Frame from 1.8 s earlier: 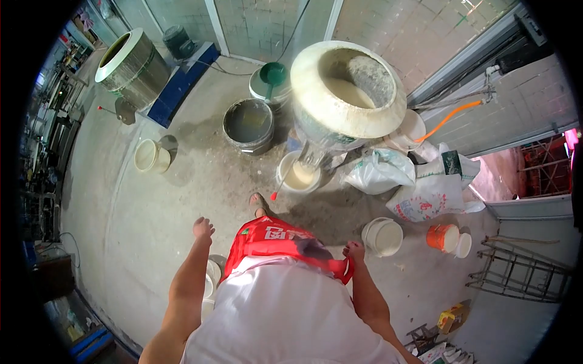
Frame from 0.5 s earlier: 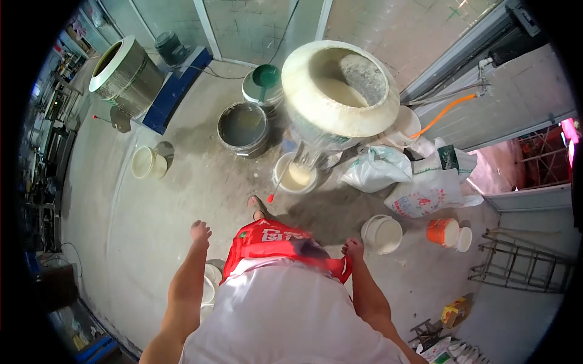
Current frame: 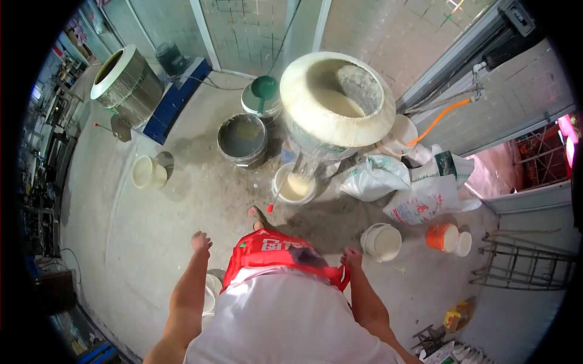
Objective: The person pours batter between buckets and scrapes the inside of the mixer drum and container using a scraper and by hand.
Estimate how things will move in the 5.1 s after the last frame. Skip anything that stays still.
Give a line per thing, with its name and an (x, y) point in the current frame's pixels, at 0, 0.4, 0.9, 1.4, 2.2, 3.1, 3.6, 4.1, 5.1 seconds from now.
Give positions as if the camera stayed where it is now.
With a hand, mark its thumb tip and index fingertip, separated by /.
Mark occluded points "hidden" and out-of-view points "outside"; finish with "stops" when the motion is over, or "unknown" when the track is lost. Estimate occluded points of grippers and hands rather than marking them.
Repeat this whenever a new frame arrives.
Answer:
left hand: (205, 234)/(202, 230) (207, 235)/(202, 231) (211, 234)/(206, 232) (211, 231)/(206, 227) (207, 234)/(205, 231) (208, 234)/(204, 231) (208, 234)/(204, 230) (207, 235)/(204, 232) (206, 210)/(203, 208)

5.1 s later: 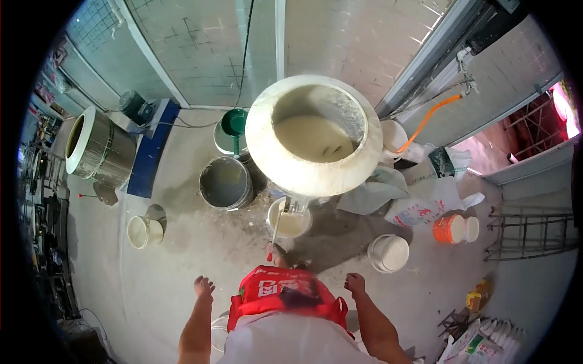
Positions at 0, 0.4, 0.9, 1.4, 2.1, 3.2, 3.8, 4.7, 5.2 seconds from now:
yellow plastic scraper: (230, 176) (230, 176) (230, 176) (230, 176) (230, 176) (215, 174) (218, 105) (298, 135) hidden
left hand: (207, 279)/(203, 276) (215, 259)/(211, 256) (230, 300)/(225, 299) (217, 303)/(213, 301) (179, 309)/(179, 308) (185, 307)/(184, 307) (177, 302)/(177, 300) (255, 307)/(250, 305) (313, 316)/(308, 318)
right hand: (348, 277)/(347, 276) (356, 261)/(355, 260) (353, 225)/(352, 226) (334, 237)/(335, 238) (214, 210)/(218, 207) (216, 176)/(220, 175) (223, 101)/(226, 101) (308, 138)/(306, 136) (278, 156)/(275, 154)

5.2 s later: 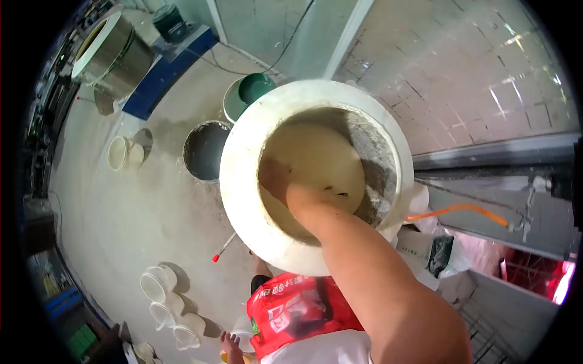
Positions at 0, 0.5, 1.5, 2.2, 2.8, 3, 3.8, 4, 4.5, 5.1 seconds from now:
yellow plastic scraper: hidden hidden hidden (358, 194) (397, 184) (403, 187) (406, 188) (407, 188) (406, 206) (395, 206)
metal lever with red knob: (226, 246) (226, 246) (226, 246) (226, 246) (226, 246) (226, 246) (226, 246) (226, 246) (226, 246) (232, 235)
left hand: (227, 334)/(223, 330) (258, 336)/(254, 334) (281, 339)/(278, 337) (238, 329)/(235, 325) (238, 338)/(234, 334) (239, 340)/(236, 337) (241, 338)/(237, 334) (240, 335)/(237, 332) (227, 300)/(224, 296) (215, 249)/(217, 250)
right hand: (265, 174)/(264, 169) (287, 196)/(286, 193) (332, 212)/(330, 210) (365, 191)/(368, 188) (401, 190)/(394, 182) (404, 193)/(397, 184) (409, 196)/(402, 188) (408, 197)/(401, 189) (408, 213)/(399, 202) (394, 215)/(394, 203)

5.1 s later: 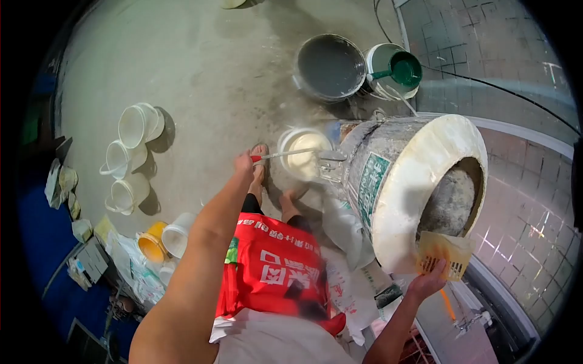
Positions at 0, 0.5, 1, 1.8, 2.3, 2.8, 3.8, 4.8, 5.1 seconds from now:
yellow plastic scraper: (444, 255) (445, 264) (447, 262) (450, 256) (450, 259) (456, 264) (292, 226) (309, 161) (304, 160)
metal lever with red knob: (283, 154) (288, 156) (289, 156) (291, 158) (295, 158) (306, 161) (332, 168) stops
left hand: (250, 150)/(250, 152) (257, 150)/(260, 153) (260, 152)/(262, 156) (264, 157)/(266, 163) (269, 152)/(278, 152) (352, 159)/(350, 149) (202, 50)/(206, 49) (216, 52)/(220, 50) (221, 53)/(224, 53)
right hand: (445, 261)/(445, 253) (444, 265)/(446, 259) (444, 267)/(447, 260) (446, 264)/(449, 256) (448, 263)/(450, 256) (456, 273)/(458, 264) (296, 235)/(295, 231) (315, 169)/(312, 168) (310, 169)/(308, 165)

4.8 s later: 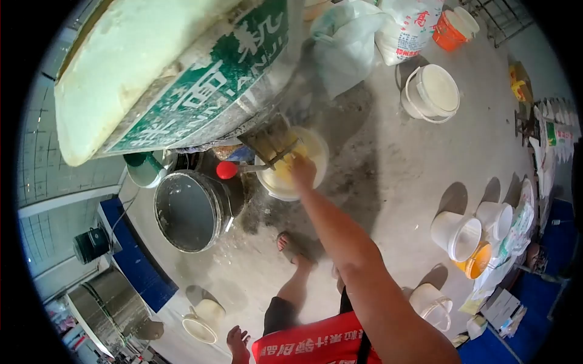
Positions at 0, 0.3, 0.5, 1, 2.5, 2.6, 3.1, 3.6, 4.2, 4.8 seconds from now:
yellow plastic scraper: (291, 164) (292, 174) (299, 172) (294, 172) (300, 188) (303, 197) (228, 227) (188, 204) stops
left hand: (239, 332)/(237, 327) (238, 327)/(237, 323) (234, 324)/(234, 319) (231, 318)/(231, 314) (235, 321)/(234, 317) (236, 324)/(236, 319) (249, 342)/(248, 336) (257, 289)/(255, 283) (292, 201)/(297, 197) (226, 254)/(231, 248)
right hand: (291, 157)/(294, 159) (293, 167)/(291, 171) (299, 166)/(305, 171) (299, 164)/(298, 169) (298, 184)/(302, 187) (304, 192)/(305, 197) (210, 250)/(216, 240) (332, 246)/(333, 238) (338, 206)/(344, 203) (310, 167)/(307, 171)

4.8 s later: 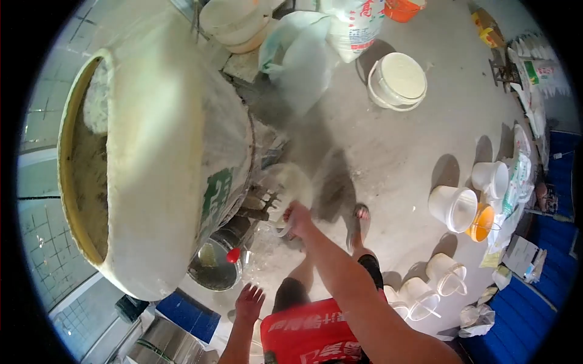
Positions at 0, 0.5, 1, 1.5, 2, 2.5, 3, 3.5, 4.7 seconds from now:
white plastic bucket: (282, 194) (294, 193) (365, 168) (417, 150) stops
white plastic bucket: (453, 207) (453, 207) (453, 207) (453, 207) (453, 207) (453, 207) (455, 209) (451, 205) (313, 217)
left hand: (247, 290)/(250, 284) (267, 338)/(269, 333) unknown

